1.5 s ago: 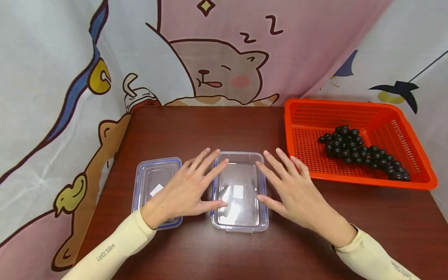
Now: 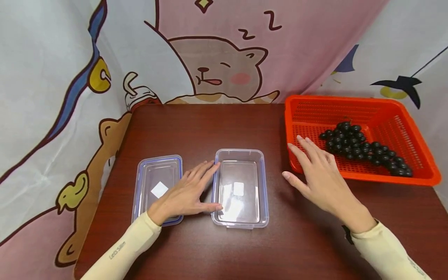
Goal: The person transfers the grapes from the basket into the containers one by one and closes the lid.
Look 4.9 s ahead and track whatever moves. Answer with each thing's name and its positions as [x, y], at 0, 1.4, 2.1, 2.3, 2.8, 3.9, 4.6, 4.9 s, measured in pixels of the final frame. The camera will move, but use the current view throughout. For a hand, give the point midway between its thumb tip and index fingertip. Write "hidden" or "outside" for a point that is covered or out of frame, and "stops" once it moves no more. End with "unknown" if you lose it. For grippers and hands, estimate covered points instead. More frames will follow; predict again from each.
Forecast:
right hand: [292, 160] [350, 132] [364, 126] [363, 127] [359, 131] [352, 139] [353, 132] [355, 128]

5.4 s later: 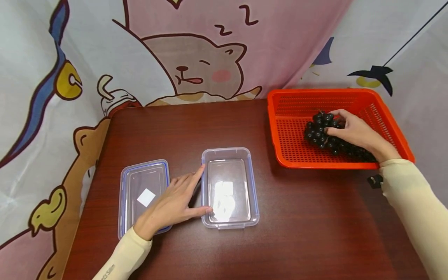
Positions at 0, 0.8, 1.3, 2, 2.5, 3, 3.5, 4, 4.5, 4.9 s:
bunch of black grapes: [337, 138] [336, 141] [339, 140] [335, 147] [334, 147] [334, 148] [336, 147] [333, 147] [331, 136] [328, 127]
right hand: [332, 122] [330, 124] [340, 119] [340, 128] [335, 140] [338, 142] [336, 142] [334, 142] unknown

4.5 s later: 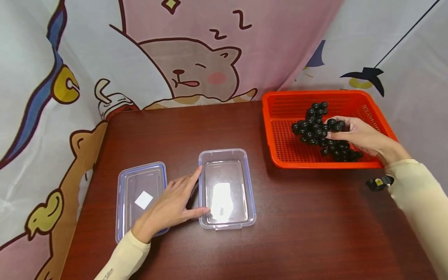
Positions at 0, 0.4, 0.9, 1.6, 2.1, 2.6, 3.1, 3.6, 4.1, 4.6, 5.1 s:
bunch of black grapes: [324, 136] [322, 127] [313, 116] [277, 136] [247, 156] [229, 176] [226, 186] [225, 187] [225, 191] stops

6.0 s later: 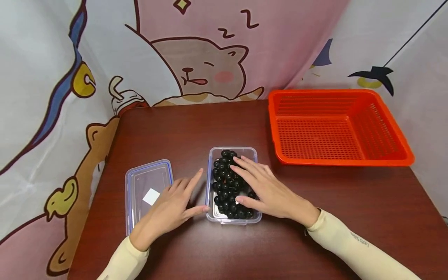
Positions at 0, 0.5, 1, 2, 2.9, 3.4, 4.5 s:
clear plastic lid with blue rim: [150, 197] [150, 197] [151, 198] [157, 193] [175, 174] [205, 151] [226, 151]
left hand: [210, 189] [171, 190] [146, 197] [139, 193] [154, 174] [181, 149] [200, 144]
right hand: [238, 184] [229, 180] [220, 181] [199, 183] [202, 169] [239, 152] [264, 147]

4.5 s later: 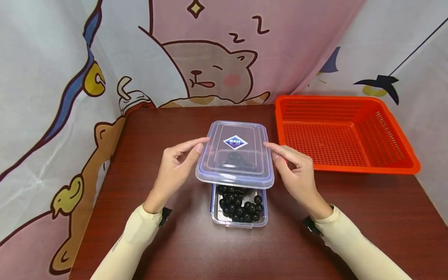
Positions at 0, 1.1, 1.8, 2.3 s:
clear plastic lid with blue rim: [236, 152] [239, 183] stops
left hand: [210, 144] [225, 179] [226, 180] [223, 174]
right hand: [274, 149] [261, 179] [263, 186] [265, 181]

